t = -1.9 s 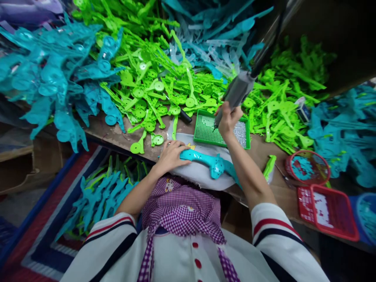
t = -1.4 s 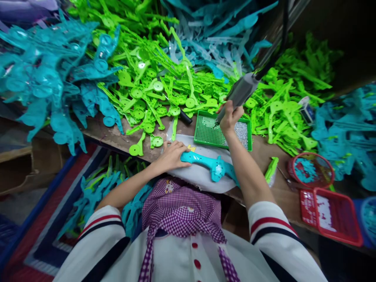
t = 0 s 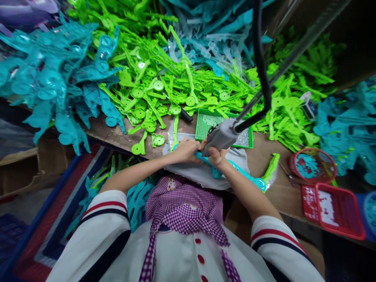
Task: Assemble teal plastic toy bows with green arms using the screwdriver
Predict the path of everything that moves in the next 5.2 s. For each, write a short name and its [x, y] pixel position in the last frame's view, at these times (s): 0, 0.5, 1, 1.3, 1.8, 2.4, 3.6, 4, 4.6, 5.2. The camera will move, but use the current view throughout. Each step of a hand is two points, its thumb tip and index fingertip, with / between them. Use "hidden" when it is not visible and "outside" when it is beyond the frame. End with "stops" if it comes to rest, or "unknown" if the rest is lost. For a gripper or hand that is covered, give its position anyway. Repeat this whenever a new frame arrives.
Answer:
grey electric screwdriver: [233, 111] [237, 87] [235, 89] [235, 89] [234, 90] [233, 89] [315, 165] [322, 173] [297, 177] [263, 97]

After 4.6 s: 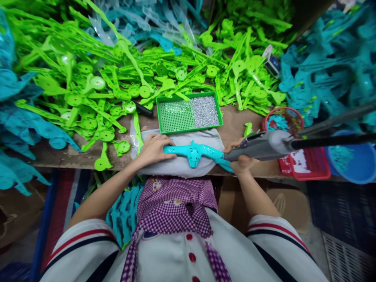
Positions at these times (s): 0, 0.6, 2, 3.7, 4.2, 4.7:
grey electric screwdriver: [261, 146] [208, 68] [198, 65] [299, 140] [299, 144] [224, 67]
right hand: [237, 158]/[230, 145] [193, 86]/[187, 88] [189, 79]/[185, 82] [281, 152]/[265, 138] [273, 155]/[257, 142] [214, 91]/[205, 98]

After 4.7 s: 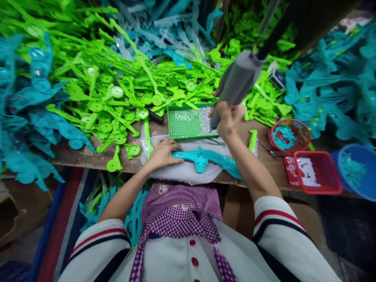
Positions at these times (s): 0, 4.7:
grey electric screwdriver: [235, 85] [216, 112]
left hand: [184, 160]/[182, 152] [196, 120]/[184, 109]
right hand: [225, 105]/[215, 109] [296, 162]/[298, 162]

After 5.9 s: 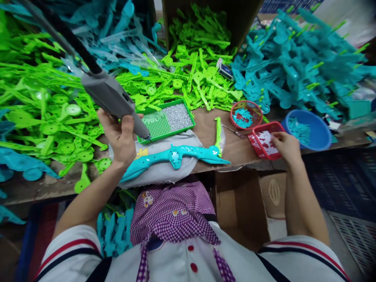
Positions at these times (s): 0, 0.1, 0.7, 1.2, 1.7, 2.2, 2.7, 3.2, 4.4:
grey electric screwdriver: [113, 99] [113, 101] [113, 106] [112, 107] [58, 76] stops
teal toy bow with green arms: [175, 156] [175, 156] [175, 156] [175, 156] [175, 156] [179, 161] [182, 160] stops
left hand: [129, 118]/[116, 111] [129, 118]/[116, 110] [126, 123]/[114, 110] [128, 128]/[114, 115] [108, 158]/[102, 149] [121, 185]/[120, 182] [110, 180]/[114, 182] [107, 176]/[112, 170] [100, 182]/[108, 175]
right hand: [273, 139]/[271, 136] [270, 137]/[266, 135] [198, 151]/[195, 144] [191, 150]/[195, 145] [154, 166]/[156, 172] [141, 182]/[144, 186] [143, 178]/[143, 182] [143, 178]/[137, 181] [205, 135]/[210, 124]

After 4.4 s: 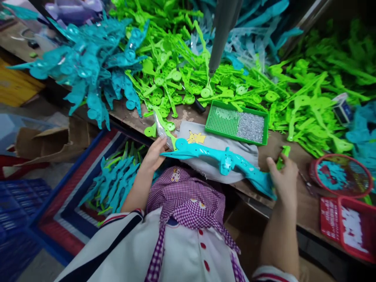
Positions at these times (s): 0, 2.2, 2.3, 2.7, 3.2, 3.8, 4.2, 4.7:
teal toy bow with green arms: [226, 161] [227, 147] [225, 147] [219, 153] [220, 150] [224, 119] [219, 121] [215, 122]
left hand: [168, 135]/[172, 134] [298, 182]/[283, 174] [299, 183]/[282, 174] [269, 196]/[267, 184] [210, 150]/[217, 141] [212, 127]/[214, 117] [212, 128]/[210, 119] [208, 128]/[204, 121]

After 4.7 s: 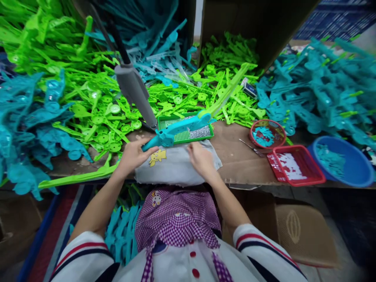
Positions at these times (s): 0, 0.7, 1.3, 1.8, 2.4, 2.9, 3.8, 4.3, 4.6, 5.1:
teal toy bow with green arms: [166, 136] [186, 153] [175, 162] [180, 163] [179, 162] [179, 161] [162, 172] [160, 173] [159, 174] [156, 169]
small black-handled hammer: [147, 128] [147, 128] [147, 128] [146, 128] [158, 110] [188, 95] [218, 170] [216, 170] [216, 168] [246, 160]
left hand: [158, 147]/[155, 141] [179, 161]/[176, 163] [166, 171]/[170, 161] [174, 172]/[176, 158] [175, 172]/[176, 159] [173, 171]/[175, 158] [154, 184]/[159, 170] [150, 184]/[156, 170] [150, 184]/[155, 169] [148, 181]/[152, 163]
right hand: [189, 146]/[188, 147] [263, 147]/[260, 156] [215, 153]/[213, 153] [142, 129]/[142, 126] [167, 108]/[161, 112] [196, 109]/[197, 107] [220, 179]/[217, 180] [218, 176]/[218, 183] [219, 172]/[220, 178] [247, 169]/[247, 172]

